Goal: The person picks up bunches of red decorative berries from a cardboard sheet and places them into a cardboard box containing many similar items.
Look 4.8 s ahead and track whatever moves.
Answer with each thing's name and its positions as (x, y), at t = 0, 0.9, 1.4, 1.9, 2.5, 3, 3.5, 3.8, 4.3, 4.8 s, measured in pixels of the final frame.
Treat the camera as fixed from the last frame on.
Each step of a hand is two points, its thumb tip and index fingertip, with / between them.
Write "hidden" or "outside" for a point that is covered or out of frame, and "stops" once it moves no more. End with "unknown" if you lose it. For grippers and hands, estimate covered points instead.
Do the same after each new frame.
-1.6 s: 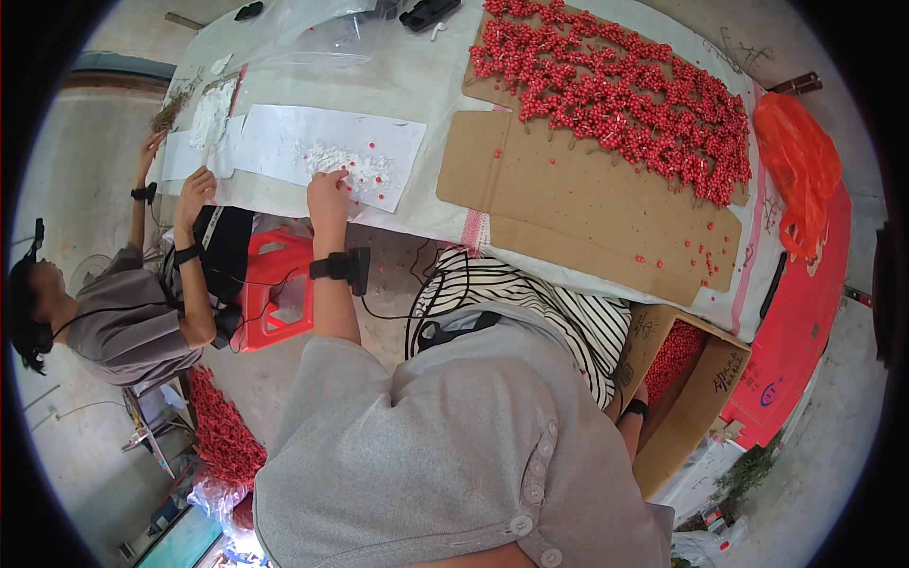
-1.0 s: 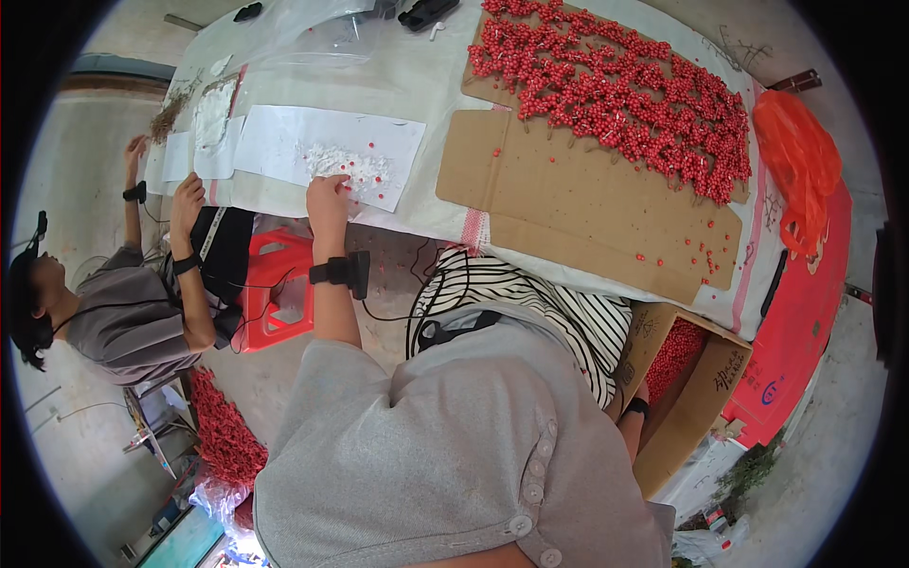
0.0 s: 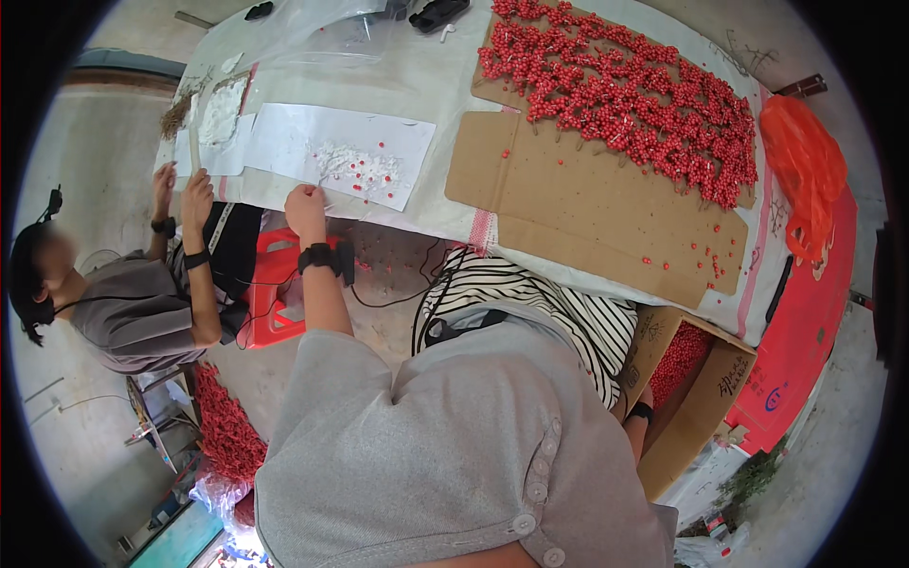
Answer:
red berry sprig: (327, 168) (730, 411) hidden hidden hidden hidden hidden (673, 362) hidden hidden
small scoop bowl: hidden (617, 422) (636, 393) (640, 388) (641, 386) (653, 390) (650, 393) (619, 390) (658, 388) (653, 389)
left hand: (318, 189)/(313, 189) (722, 399)/(718, 392) (673, 338)/(668, 332) (674, 335)/(668, 321) (675, 344)/(672, 326) (674, 343)/(670, 323) (672, 347)/(672, 324) (671, 348)/(672, 329) (670, 343)/(666, 327) (668, 340)/(664, 326)
right hand: (635, 368)/(631, 363) (619, 415)/(614, 418) (635, 392)/(630, 396) (644, 393)/(635, 392) (640, 388)/(632, 391) (662, 398)/(652, 396) (651, 392)/(648, 392) (620, 385)/(621, 388) (653, 393)/(658, 394) (646, 389)/(648, 388)

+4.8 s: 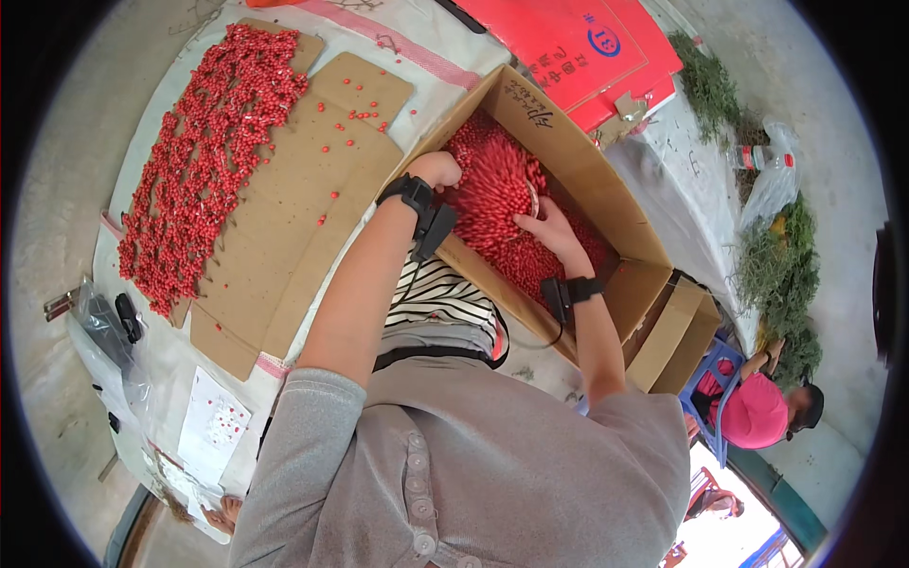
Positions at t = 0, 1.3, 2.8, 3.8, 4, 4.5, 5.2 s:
red berry sprig: hidden (480, 159) (186, 338) (193, 319) stops
left hand: (458, 181)/(447, 175) (467, 187)/(449, 182) (211, 346)/(217, 347) (216, 337)/(218, 338) (208, 376)/(207, 370) (298, 508)/(297, 505) (241, 455)/(239, 456)
right hand: (519, 217)/(527, 206) (524, 216)/(550, 181) (526, 234)/(532, 229) (529, 231)/(533, 229) (532, 230)/(535, 228) (515, 243)/(518, 250) (518, 232)/(514, 247)

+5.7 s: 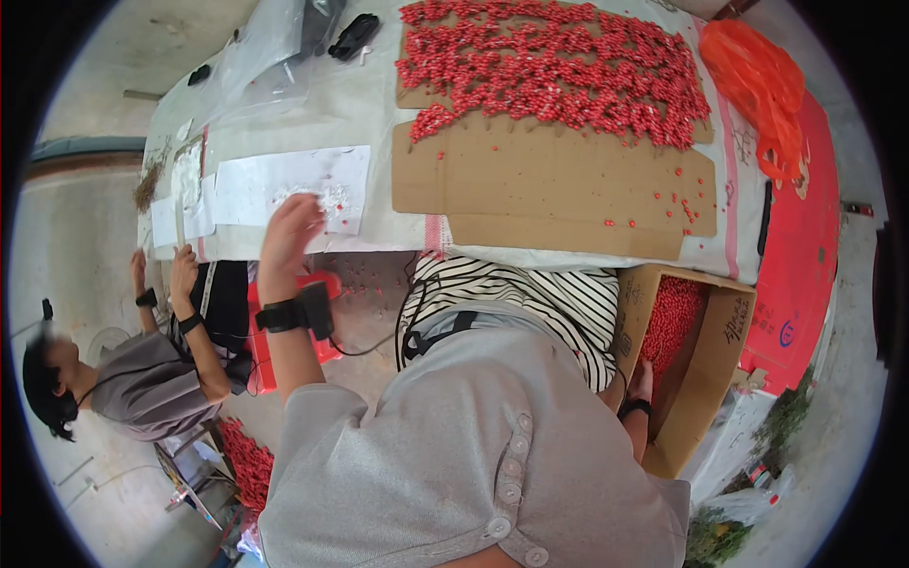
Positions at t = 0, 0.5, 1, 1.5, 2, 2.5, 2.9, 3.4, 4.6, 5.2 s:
red berry sprig: (494, 259) (726, 335) (695, 321) (667, 309) (671, 313) (681, 318) hidden hidden (685, 336) (679, 329)
small scoop bowl: hidden (645, 382) (655, 362) (645, 360) (629, 361) (613, 371) (660, 353) (650, 367) (612, 368) (639, 370)
left hand: (311, 202)/(315, 201) (715, 315)/(711, 313) (664, 289)/(659, 281) (675, 294)/(663, 293) (673, 293)/(663, 289) (663, 300)/(661, 292) (654, 291)/(652, 279) (656, 293)/(656, 284) (686, 316)/(677, 307) (688, 308)/(681, 297)
right hand: (644, 358)/(631, 354) (648, 383)/(651, 387) (656, 355)/(667, 347) (652, 355)/(652, 352) (634, 353)/(636, 359) (615, 355)/(619, 364) (657, 355)/(675, 359) (653, 361)/(660, 352) (615, 362)/(614, 368) (650, 369)/(648, 369)

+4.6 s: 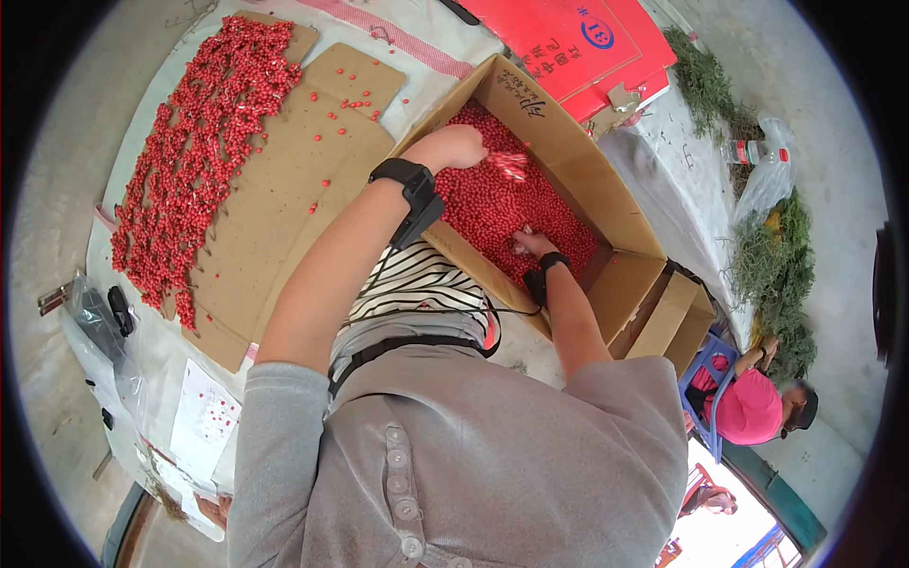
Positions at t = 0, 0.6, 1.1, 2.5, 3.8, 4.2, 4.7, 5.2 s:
red berry sprig: (507, 165) (497, 167) (489, 168) (411, 148) (198, 301) stops
small scoop bowl: (523, 239) (531, 221) (524, 204) hidden hidden hidden hidden hidden
left hand: (482, 154)/(468, 158) (474, 147)/(458, 150) (461, 163)/(453, 155) (362, 181)/(357, 184) (203, 328)/(204, 333) (242, 422)/(244, 413) (234, 461)/(236, 459) (232, 444)/(235, 446)
right hand: (515, 235)/(527, 235) (535, 212)/(539, 209) (519, 208)/(540, 201) (514, 226)/(520, 235) (509, 221)/(531, 216) (518, 214)/(525, 222) (509, 209)/(518, 217) (509, 210)/(518, 219)

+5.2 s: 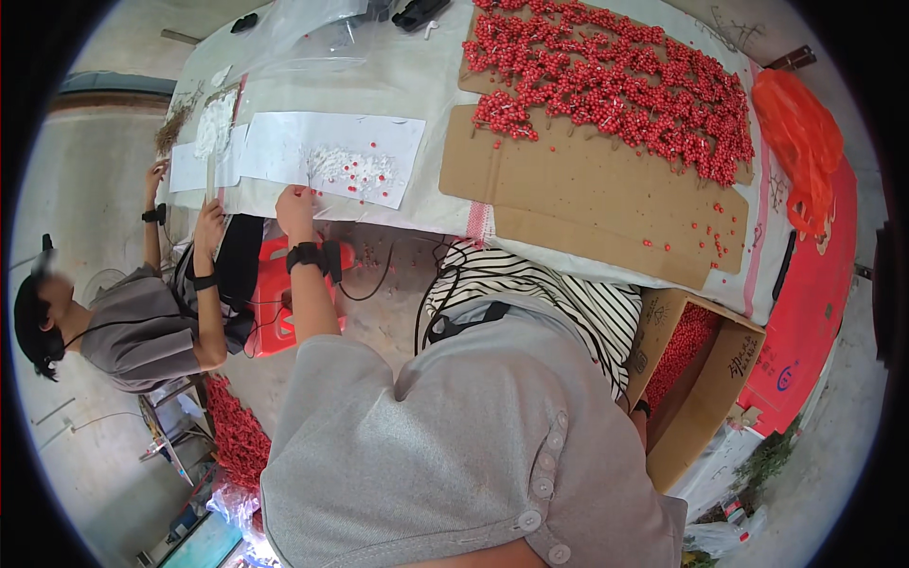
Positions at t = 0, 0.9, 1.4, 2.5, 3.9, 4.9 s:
red berry sprig: (308, 163) (289, 149) (740, 348) hidden (671, 343) hidden
small scoop bowl: hidden hidden (646, 395) (646, 377) (619, 383) (679, 386)
left hand: (308, 188)/(304, 190) (304, 169)/(303, 168) (705, 351)/(704, 348) (665, 319)/(661, 315) (663, 326)/(658, 321) (664, 325)/(664, 308)
right hand: (630, 364)/(623, 372) (629, 370)/(621, 377) (655, 395)/(650, 399) (658, 381)/(652, 376) (624, 375)/(619, 388) (669, 387)/(692, 389)

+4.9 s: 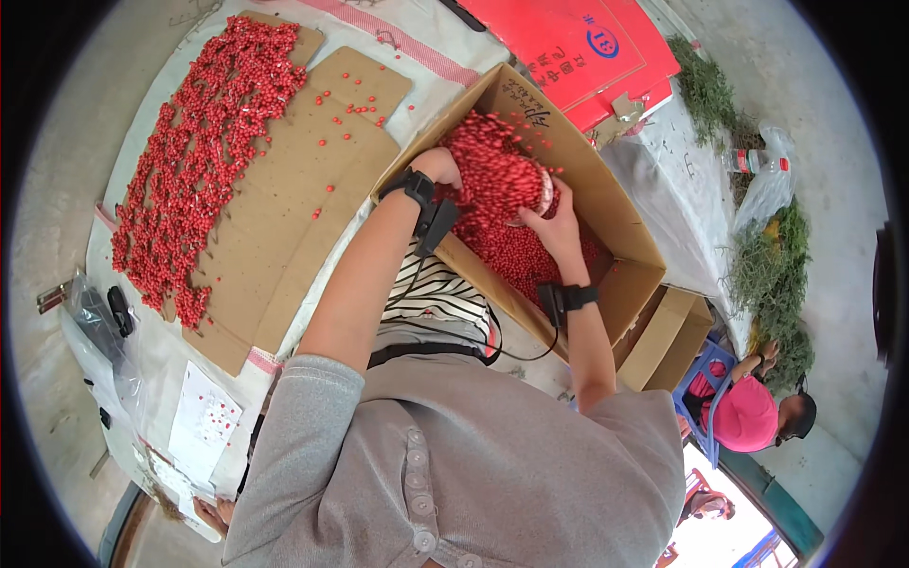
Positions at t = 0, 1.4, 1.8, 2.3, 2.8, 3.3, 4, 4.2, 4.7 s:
red berry sprig: hidden hidden (497, 168) (504, 149) (193, 301) (192, 298) (186, 308) stops
small scoop bowl: (537, 196) (540, 223) (535, 214) (525, 234) hidden hidden hidden hidden hidden
left hand: (457, 187)/(443, 176) (461, 175)/(454, 181) (487, 180)/(479, 182) (458, 181)/(450, 175) (210, 311)/(210, 314) (215, 301)/(213, 304) (196, 345)/(196, 339) (201, 388)/(206, 383) (280, 457)/(283, 458)
right hand: (528, 211)/(553, 177) (538, 219)/(542, 196) (524, 227)/(554, 195) (515, 238)/(524, 234) (518, 236)/(533, 228) (513, 238)/(537, 223) (522, 235)/(541, 222) (523, 234)/(541, 222) (530, 232)/(548, 224)

